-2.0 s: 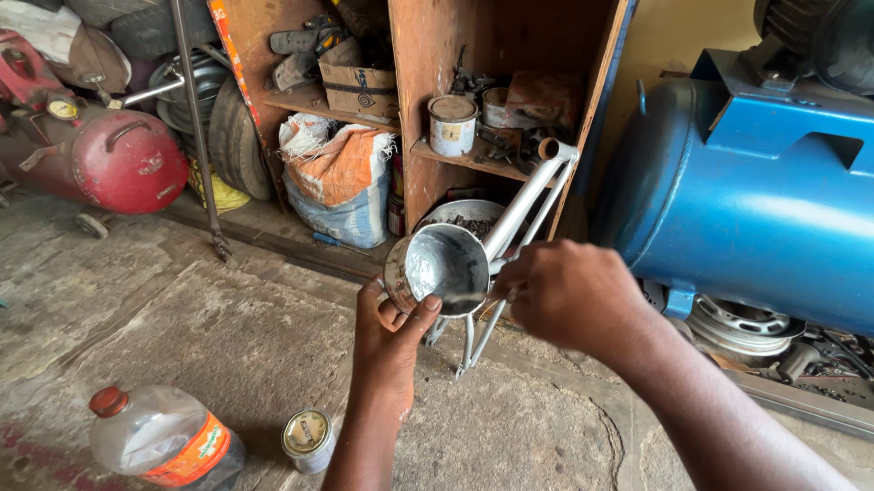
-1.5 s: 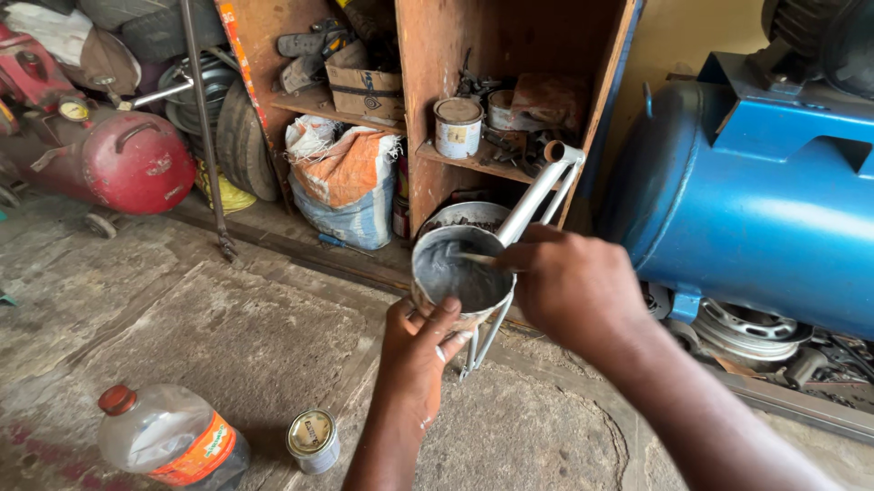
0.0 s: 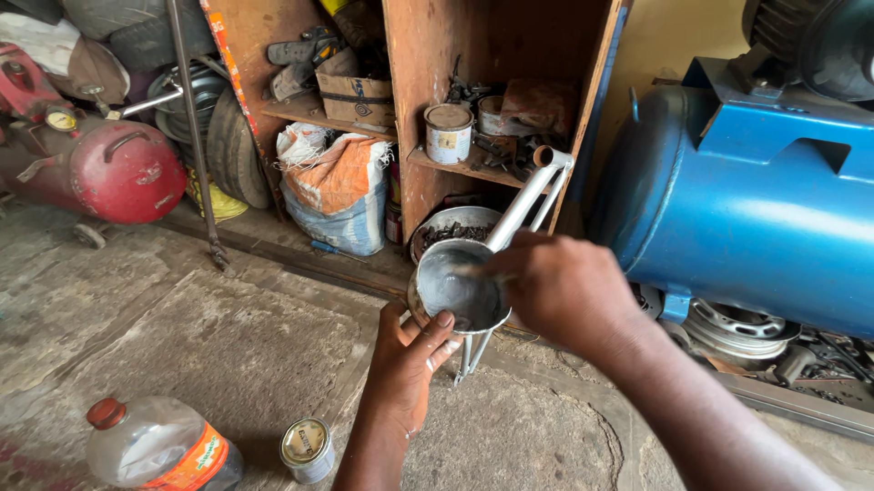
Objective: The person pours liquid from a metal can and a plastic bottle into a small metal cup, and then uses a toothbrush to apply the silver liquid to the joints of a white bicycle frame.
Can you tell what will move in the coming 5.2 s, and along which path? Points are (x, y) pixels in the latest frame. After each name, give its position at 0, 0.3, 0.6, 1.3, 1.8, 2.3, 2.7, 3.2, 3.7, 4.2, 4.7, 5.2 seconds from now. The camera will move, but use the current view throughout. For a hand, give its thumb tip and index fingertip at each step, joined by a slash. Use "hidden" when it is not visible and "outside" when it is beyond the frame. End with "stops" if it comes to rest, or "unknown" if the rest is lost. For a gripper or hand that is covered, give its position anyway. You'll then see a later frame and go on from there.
small metal cup: (459, 286) (440, 281) (443, 283) (441, 282) (437, 280) (452, 283) (445, 285) (439, 286) (437, 282) (440, 277) (430, 270) (442, 277)
toothbrush: (478, 271) (481, 310) (467, 309) (470, 301) (476, 310) (475, 274) (481, 321) (479, 272) (479, 293) (454, 288) (472, 278) (463, 280)
left hand: (445, 312)/(422, 297) (435, 309)/(403, 295) (430, 309)/(410, 295) (429, 310)/(402, 296) (430, 310)/(401, 296) (426, 304)/(424, 292) (403, 295)/(411, 296) (420, 313)/(404, 291) (438, 308)/(431, 307) (445, 314)/(425, 303) (439, 309)/(412, 300) (448, 315)/(406, 298)
right hand: (511, 277)/(488, 276) (522, 305)/(495, 314) (478, 301)/(447, 303) (502, 297)/(464, 295) (503, 304)/(482, 311) (527, 283)/(495, 278) (507, 314)/(480, 317) (517, 277)/(503, 277) (510, 284)/(502, 293) (481, 291)/(453, 290) (509, 279)/(496, 280) (486, 278)/(454, 280)

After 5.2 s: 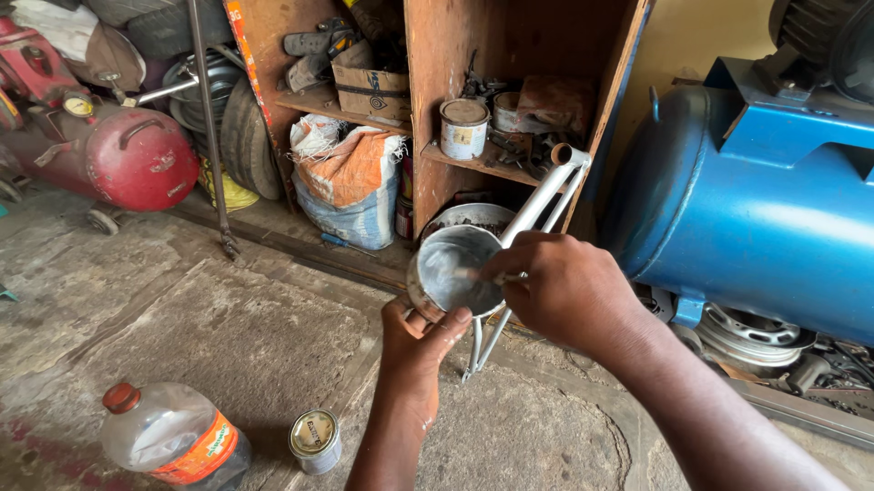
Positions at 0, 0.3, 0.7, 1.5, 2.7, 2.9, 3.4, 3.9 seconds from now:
small metal cup: (457, 273) (444, 276) (452, 271) (453, 278) (441, 279) (431, 282) stops
toothbrush: (481, 276) (479, 298) (491, 263) (486, 294) (489, 270) (491, 272) (479, 280) (492, 283)
left hand: (464, 311)/(420, 293) (456, 313)/(398, 287) (447, 307)/(412, 287) (441, 305)/(409, 274) (438, 299)/(413, 281) (432, 300)/(405, 284) (432, 307)/(404, 287) (425, 304)/(400, 280)
right hand: (504, 274)/(472, 276) (515, 294)/(496, 296) (525, 274)/(510, 264) (529, 289)/(510, 298) (533, 275)/(511, 268) (529, 281)/(505, 273) (517, 279)/(504, 283) (530, 276)/(522, 287)

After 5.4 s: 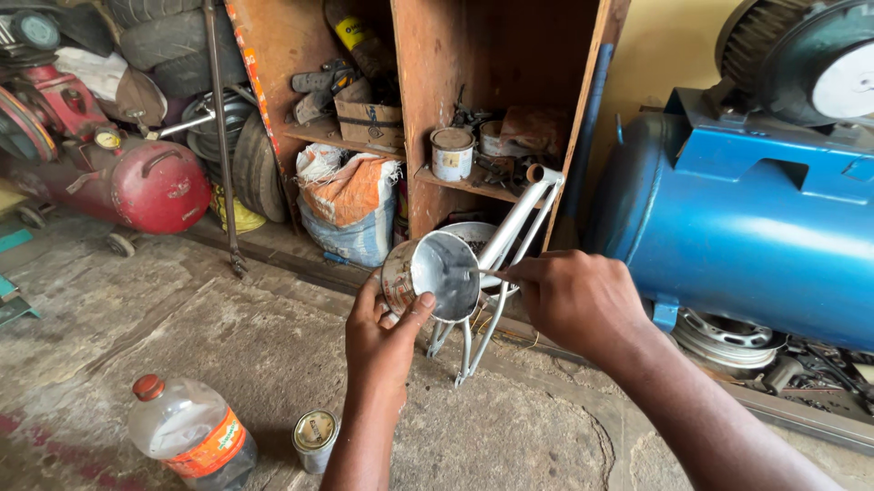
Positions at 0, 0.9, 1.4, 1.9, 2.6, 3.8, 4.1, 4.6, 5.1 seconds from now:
small metal cup: (433, 277) (444, 285) (442, 289) (432, 280) (431, 282) (486, 187) (464, 202) (462, 229) (437, 251)
toothbrush: (494, 273) (489, 283) (492, 278) (490, 270) (500, 268) (597, 198) (574, 222) (565, 224) (541, 235)
left hand: (430, 297)/(398, 267) (446, 301)/(417, 277) (439, 305)/(411, 282) (427, 296)/(397, 275) (420, 296)/(408, 284) (462, 191)/(465, 204) (445, 206)/(451, 216) (441, 237)/(446, 247) (418, 258)/(423, 266)
right hand: (529, 278)/(518, 283) (536, 291)/(519, 288) (520, 285)/(507, 283) (524, 280)/(505, 280) (530, 279)/(515, 276) (631, 222)/(616, 209) (594, 244)/(581, 242) (575, 253)/(565, 255) (555, 250)/(551, 241)

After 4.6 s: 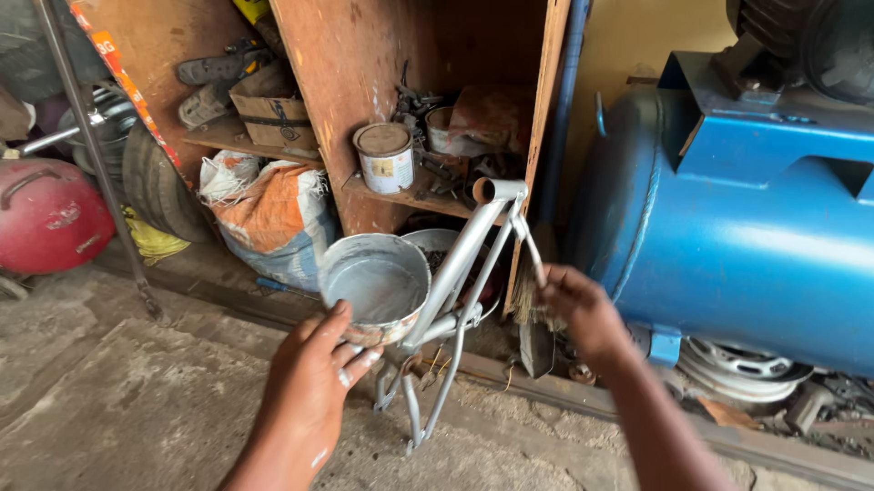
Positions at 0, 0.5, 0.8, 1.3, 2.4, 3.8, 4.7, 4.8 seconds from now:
small metal cup: (374, 286) (351, 311) (351, 308) (353, 302) (280, 278) (266, 282) (288, 281) (290, 279)
toothbrush: (533, 251) (504, 263) (508, 251) (501, 261) (426, 342) (421, 365) (457, 351) (439, 352)
left hand: (338, 307)/(354, 314) (316, 332)/(335, 332) (316, 327)/(335, 328) (319, 322)/(335, 323) (245, 304)/(265, 302) (239, 302)/(260, 302) (260, 297)/(277, 293) (265, 297)/(279, 296)
right hand: (548, 292)/(535, 294) (524, 283)/(518, 271) (533, 267)/(525, 256) (527, 274)/(523, 281) (448, 336)/(433, 339) (447, 363)/(438, 366) (473, 357)/(466, 355) (456, 360)/(449, 354)

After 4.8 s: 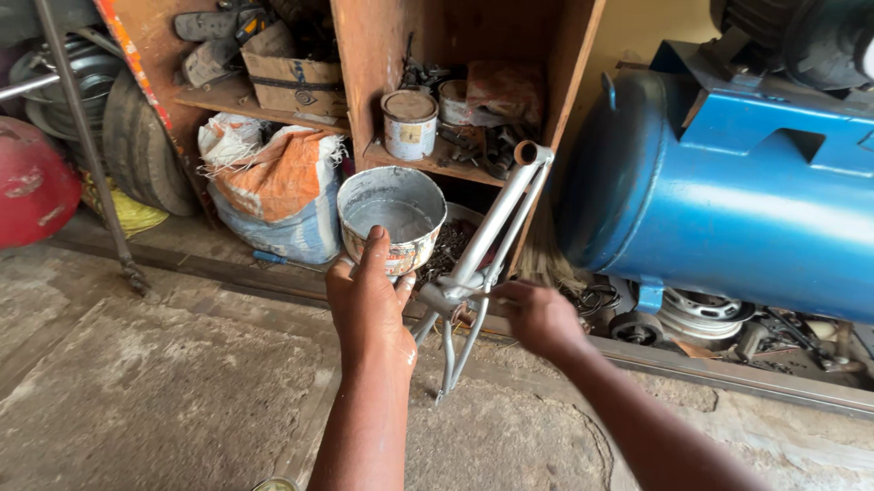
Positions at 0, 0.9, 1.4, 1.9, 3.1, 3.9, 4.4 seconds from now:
small metal cup: (392, 218) (420, 221) (445, 236) (429, 220) (373, 266) (388, 264) (380, 264)
toothbrush: (486, 296) (532, 251) (497, 242) (512, 222) (549, 188) (563, 144) (561, 147)
left hand: (380, 233)/(370, 238) (411, 239)/(391, 236) (437, 270)/(394, 235) (433, 237)/(400, 241) (364, 298)/(359, 282) (377, 291)/(375, 282) (369, 304)/(368, 287)
right hand: (505, 301)/(494, 298) (547, 283)/(544, 275) (536, 245)/(520, 242) (552, 237)/(541, 233) (555, 203)/(551, 198) (595, 145)/(569, 143) (585, 149)/(572, 148)

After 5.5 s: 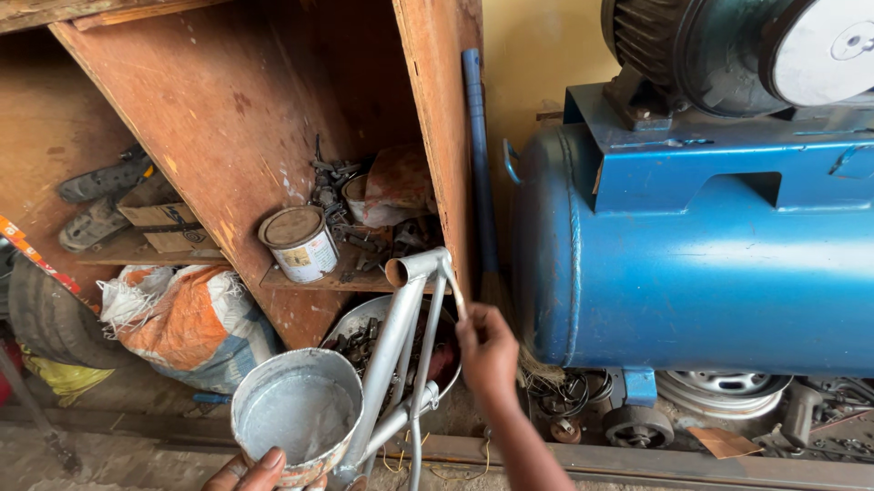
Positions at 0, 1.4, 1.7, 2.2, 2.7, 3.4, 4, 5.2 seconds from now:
small metal cup: (298, 413) (277, 410) (262, 418) (259, 419) (278, 411) (263, 416) (264, 419) (256, 411)
toothbrush: (456, 293) (415, 380) (461, 310) (473, 312) (438, 382) (433, 410) (447, 425) (457, 382)
left hand: (273, 453)/(286, 429) (249, 454)/(265, 437) (235, 459)/(254, 443) (231, 459)/(252, 449) (248, 452)/(271, 438) (232, 459)/(257, 453) (235, 460)/(259, 455) (223, 461)/(246, 440)
right hand: (460, 319)/(461, 313) (406, 382)/(414, 376) (472, 339)/(472, 338) (500, 332)/(493, 330) (467, 390)/(460, 392) (427, 440)/(427, 440) (467, 433)/(466, 439) (477, 402)/(475, 405)

